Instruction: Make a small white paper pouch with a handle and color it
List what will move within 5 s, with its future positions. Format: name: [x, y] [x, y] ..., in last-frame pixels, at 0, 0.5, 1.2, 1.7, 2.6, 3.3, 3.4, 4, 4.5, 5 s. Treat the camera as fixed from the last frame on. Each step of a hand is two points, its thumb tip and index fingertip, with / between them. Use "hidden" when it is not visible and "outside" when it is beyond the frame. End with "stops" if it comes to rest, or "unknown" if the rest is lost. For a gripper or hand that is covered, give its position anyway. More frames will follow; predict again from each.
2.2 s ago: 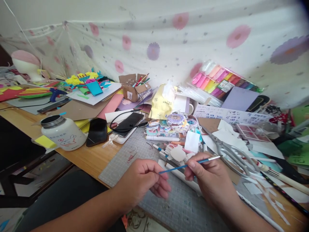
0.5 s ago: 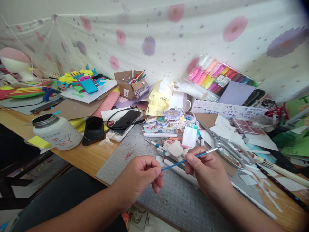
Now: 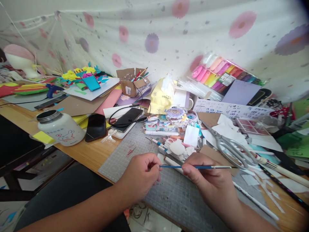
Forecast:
thin blue paintbrush: [195, 167] [192, 157] [193, 160] [194, 165] [191, 158] [190, 159] [190, 158] [191, 163] [192, 165] [192, 160]
left hand: [160, 166]/[160, 174] [163, 165]/[165, 171] [161, 166]/[163, 171] [160, 166]/[161, 172] [160, 165]/[161, 170] [153, 157]/[148, 164] [150, 154]/[144, 163] [173, 186]/[170, 188] [173, 192]/[167, 196] [173, 183]/[171, 183]
right hand: [183, 166]/[185, 173] [189, 152]/[190, 162] [187, 157]/[189, 168] [185, 162]/[188, 173] [186, 154]/[188, 165] [184, 160]/[182, 161] [187, 160]/[185, 160] [186, 161]/[185, 169] [191, 154]/[189, 164] [192, 153]/[190, 163]

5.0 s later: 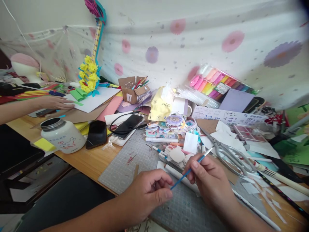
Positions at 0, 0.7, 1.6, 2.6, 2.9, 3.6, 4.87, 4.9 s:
thin blue paintbrush: [192, 168] [191, 170] [191, 171] [166, 147] [139, 149] [131, 147] [134, 152] [134, 152]
small white paper pouch with handle: [177, 155] [177, 155] [177, 155] [177, 155] [177, 155] [177, 154] [168, 167] [168, 167]
left hand: [174, 192]/[172, 192] [171, 192]/[166, 196] [170, 194]/[165, 196] [155, 170]/[150, 173] [127, 164]/[122, 170] [139, 163]/[133, 169] [162, 165]/[162, 167] [163, 166]/[162, 169]
right hand: [191, 161]/[190, 171] [188, 164]/[187, 175] [189, 164]/[188, 173] [192, 150]/[190, 153] [179, 165]/[177, 155] [179, 161]/[181, 153] [188, 156]/[184, 146] [186, 158]/[182, 146]

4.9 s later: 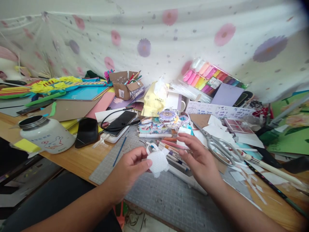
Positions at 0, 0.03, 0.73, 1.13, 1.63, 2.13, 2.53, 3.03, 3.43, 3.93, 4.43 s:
small white paper pouch with handle: [158, 161] [158, 161] [164, 170] [164, 172] [161, 175] [163, 175] [163, 175] [162, 179] [163, 177] [166, 168] [166, 173]
left hand: [154, 160]/[154, 162] [155, 161]/[154, 164] [151, 152]/[153, 152] [156, 163]/[158, 163] [153, 158]/[153, 155] [148, 150]/[149, 154] [152, 156]/[156, 156] [153, 161]/[157, 163] [133, 146]/[135, 150] [149, 162]/[153, 161] [158, 163]/[163, 169]
right hand: [179, 150]/[175, 140] [178, 152]/[174, 140] [167, 173]/[163, 147] [168, 175]/[161, 152] [167, 178]/[159, 154] [167, 176]/[162, 151] [167, 176]/[163, 151] [164, 180]/[162, 154] [164, 178]/[163, 153] [167, 167]/[168, 147] [165, 174]/[164, 151]

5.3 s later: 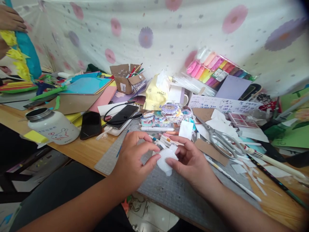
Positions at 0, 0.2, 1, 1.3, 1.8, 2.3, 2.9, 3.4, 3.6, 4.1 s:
left hand: [155, 153]/[158, 152] [154, 150]/[158, 153] [158, 152]/[162, 157] [142, 140]/[146, 149] [158, 154]/[162, 162] [127, 128]/[131, 136] [159, 155]/[166, 160] [158, 158]/[165, 167] [159, 158]/[165, 167] [156, 161]/[161, 170]
right hand: [168, 161]/[170, 140] [167, 162]/[168, 140] [166, 164]/[166, 142] [167, 158]/[171, 138] [165, 166]/[164, 145] [168, 158]/[170, 139] [167, 159]/[169, 138] [165, 162]/[168, 139] [164, 162]/[168, 140] [163, 163]/[166, 140]

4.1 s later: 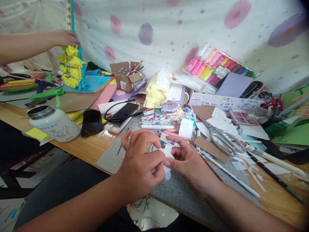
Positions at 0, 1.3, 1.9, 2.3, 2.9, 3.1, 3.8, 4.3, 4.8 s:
small white paper pouch with handle: [167, 157] [169, 151] [168, 152] [168, 153] [176, 140] [176, 140] [169, 150] stops
left hand: [156, 157]/[161, 166] [155, 150]/[160, 150] [157, 150]/[161, 155] [161, 151]/[165, 159] [151, 160]/[154, 166] [152, 170]/[156, 171] [154, 149]/[155, 145] [154, 143]/[156, 148] [161, 152]/[159, 159]
right hand: [163, 160]/[167, 137] [171, 149]/[174, 132] [171, 148]/[174, 135] [170, 150]/[173, 136] [182, 135]/[185, 128] [182, 136]/[185, 127] [174, 149]/[181, 132] stops

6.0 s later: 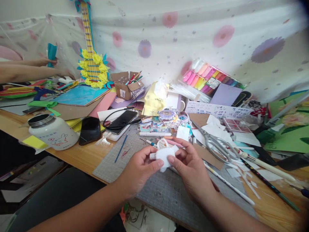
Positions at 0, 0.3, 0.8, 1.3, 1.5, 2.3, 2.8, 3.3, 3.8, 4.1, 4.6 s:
small white paper pouch with handle: [165, 157] [157, 154] [158, 158] [141, 142] [141, 143] [140, 142] [140, 142] [155, 163] [166, 207] [168, 205] [155, 164]
white marker with purple band: hidden hidden hidden hidden hidden hidden [204, 161] [196, 175] [188, 182] [191, 180] [211, 152]
left hand: [165, 161]/[163, 157] [143, 158]/[154, 155] [151, 164]/[152, 161] [139, 143]/[139, 143] [140, 143]/[138, 144] [138, 142]/[139, 141] [138, 142]/[138, 143] [153, 160]/[155, 156] [163, 222]/[160, 212] [166, 215]/[160, 207] [153, 160]/[149, 167]
right hand: [170, 156]/[173, 140] [166, 167]/[166, 142] [164, 171]/[161, 157] [199, 146]/[196, 147] [186, 160]/[186, 162] [186, 155]/[188, 158] [192, 153]/[197, 147] [196, 175]/[178, 178] [181, 182]/[173, 187] [182, 180]/[174, 183] [203, 145]/[199, 148]

